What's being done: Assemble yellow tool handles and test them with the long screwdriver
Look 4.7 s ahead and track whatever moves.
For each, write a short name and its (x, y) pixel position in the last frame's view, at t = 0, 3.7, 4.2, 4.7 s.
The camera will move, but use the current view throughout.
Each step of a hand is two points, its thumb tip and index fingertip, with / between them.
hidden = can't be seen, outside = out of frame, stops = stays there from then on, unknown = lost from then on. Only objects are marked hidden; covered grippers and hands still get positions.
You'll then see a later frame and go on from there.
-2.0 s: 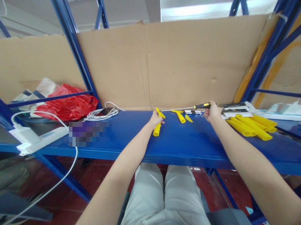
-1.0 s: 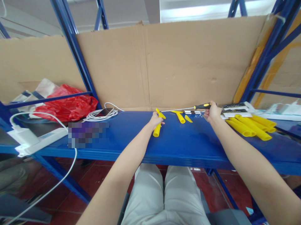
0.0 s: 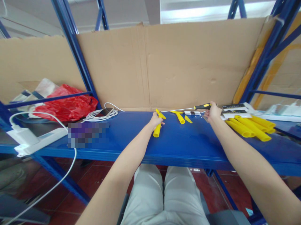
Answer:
right hand: (210, 102)/(211, 105) (212, 93)/(204, 100) unknown

